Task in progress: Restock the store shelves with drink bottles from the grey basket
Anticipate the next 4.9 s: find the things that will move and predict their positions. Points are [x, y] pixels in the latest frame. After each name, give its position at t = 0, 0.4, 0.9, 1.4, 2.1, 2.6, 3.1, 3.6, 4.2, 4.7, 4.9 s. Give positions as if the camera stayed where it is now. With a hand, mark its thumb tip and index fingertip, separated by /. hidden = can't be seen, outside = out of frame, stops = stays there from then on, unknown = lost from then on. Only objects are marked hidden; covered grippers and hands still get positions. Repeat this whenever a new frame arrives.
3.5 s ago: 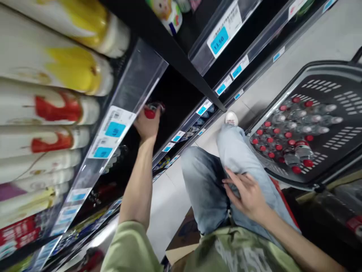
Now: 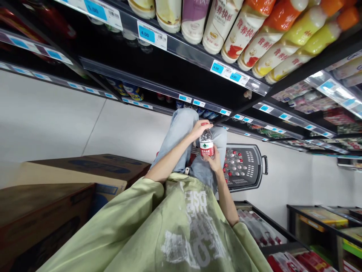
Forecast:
right hand: [203, 153]/[206, 145] [206, 152]/[206, 144] [200, 154]/[204, 147] [199, 154]/[202, 145] [202, 154]/[204, 146] [216, 147]/[206, 145] [214, 147]/[206, 143] [212, 149]/[204, 146] [213, 148]/[204, 146] stops

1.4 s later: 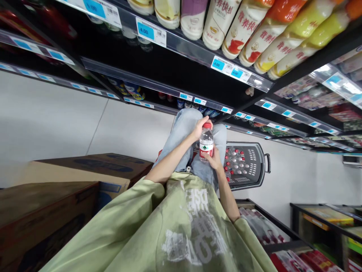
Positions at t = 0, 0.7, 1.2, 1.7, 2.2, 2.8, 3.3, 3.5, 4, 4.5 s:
left hand: [211, 113]/[210, 129] [214, 118]/[211, 130] [215, 117]/[212, 129] [212, 114]/[210, 129] [213, 115]/[212, 130] [215, 117]/[214, 132] [218, 122]/[216, 130] stops
right hand: [201, 152]/[203, 144] [203, 153]/[205, 144] [218, 145]/[208, 143] [215, 145]/[207, 141] [213, 147]/[206, 144] [214, 146]/[206, 144] [215, 144]/[206, 144] stops

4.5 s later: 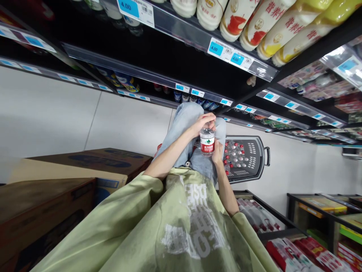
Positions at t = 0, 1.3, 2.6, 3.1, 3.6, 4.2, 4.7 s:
small red-capped water bottle with red and white label: [208, 139] [207, 138] [211, 137] [208, 141] [205, 143] [200, 145] [204, 142]
left hand: [217, 117]/[213, 121] [216, 117]/[212, 120] [221, 121]/[217, 123] [227, 123]/[219, 127] [222, 119]/[216, 126] [212, 118]/[212, 132] [207, 120]/[213, 131]
right hand: [216, 139]/[207, 140] [215, 139]/[206, 139] [211, 145]/[206, 141] [213, 135]/[199, 141] [211, 135]/[197, 141] [200, 146]/[197, 145] [206, 142]/[203, 143]

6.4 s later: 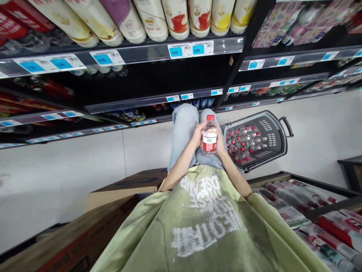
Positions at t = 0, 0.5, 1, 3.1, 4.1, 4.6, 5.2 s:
small red-capped water bottle with red and white label: [210, 136] [209, 136] [209, 135] [208, 136] [217, 137] [217, 138] [219, 152]

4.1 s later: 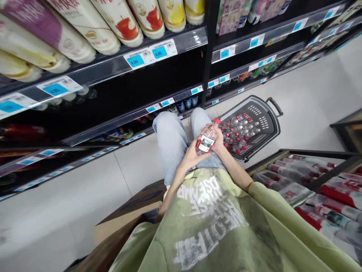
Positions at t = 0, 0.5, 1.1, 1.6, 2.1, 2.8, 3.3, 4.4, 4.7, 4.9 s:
small red-capped water bottle with red and white label: [208, 138] [207, 138] [212, 153] [243, 144] [237, 145] [232, 144] [232, 146] hidden hidden hidden
left hand: [210, 154]/[203, 137] [209, 154]/[201, 135] [202, 142]/[207, 148] [207, 141]/[205, 145] [207, 144]/[205, 145] stops
right hand: [212, 125]/[207, 128] [212, 125]/[207, 128] [219, 153]/[223, 147] [253, 146]/[258, 152] [237, 148]/[238, 145] [232, 147]/[233, 143] [230, 146]/[232, 144] unknown

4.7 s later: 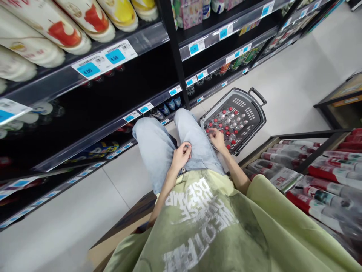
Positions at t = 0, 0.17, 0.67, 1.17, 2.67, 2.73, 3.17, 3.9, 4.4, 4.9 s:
tall clear bottle with white label and pale cap: hidden hidden hidden hidden hidden hidden hidden [83, 136] [114, 161] [169, 152]
left hand: [191, 147]/[191, 148] [191, 147]/[192, 148] [192, 150]/[187, 159] [187, 149]/[185, 155] unknown
right hand: [211, 134]/[208, 130] [194, 129]/[191, 121] [176, 128]/[177, 112] [172, 126]/[179, 111] [170, 120]/[174, 117] [169, 121]/[173, 117] [166, 124]/[168, 118] [144, 147]/[148, 127] [165, 150]/[151, 172] [179, 165]/[183, 154]

